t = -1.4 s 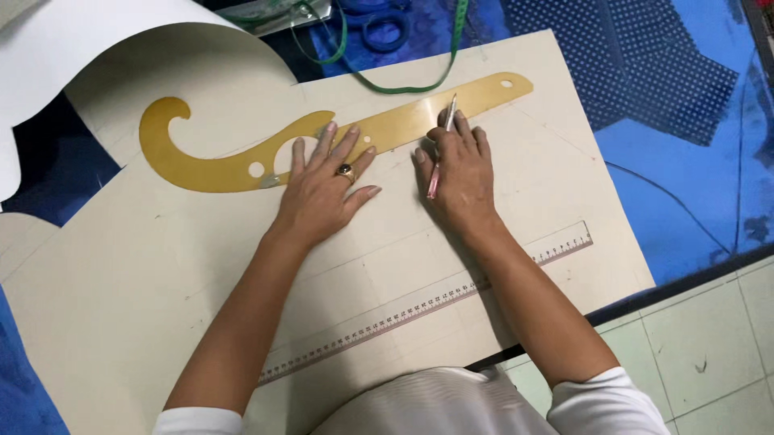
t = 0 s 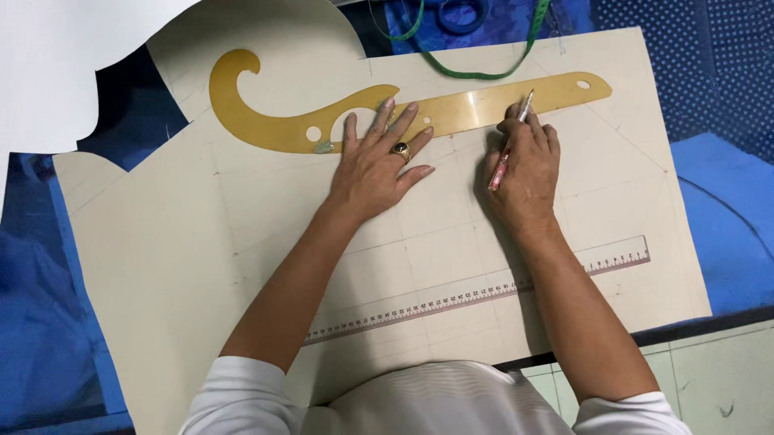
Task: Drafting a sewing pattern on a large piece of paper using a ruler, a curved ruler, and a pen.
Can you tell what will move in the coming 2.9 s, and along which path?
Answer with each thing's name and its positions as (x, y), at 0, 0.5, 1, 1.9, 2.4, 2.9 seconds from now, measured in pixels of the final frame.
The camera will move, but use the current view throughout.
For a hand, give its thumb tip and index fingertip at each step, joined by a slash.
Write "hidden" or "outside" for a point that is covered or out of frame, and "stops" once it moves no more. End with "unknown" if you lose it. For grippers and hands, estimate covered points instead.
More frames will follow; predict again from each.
red and silver pen: (512, 141) (511, 141) (511, 141) (511, 118) (496, 123) (557, 99)
left hand: (432, 169)/(433, 132) (435, 175)/(434, 134) (434, 173)/(432, 136) (435, 126)/(436, 129) (426, 126)/(430, 129) (418, 125)/(418, 136)
right hand: (497, 146)/(500, 128) (498, 147)/(502, 128) (496, 145)/(502, 126) (489, 108)/(483, 122) (467, 117)/(464, 127) (531, 94)/(526, 105)

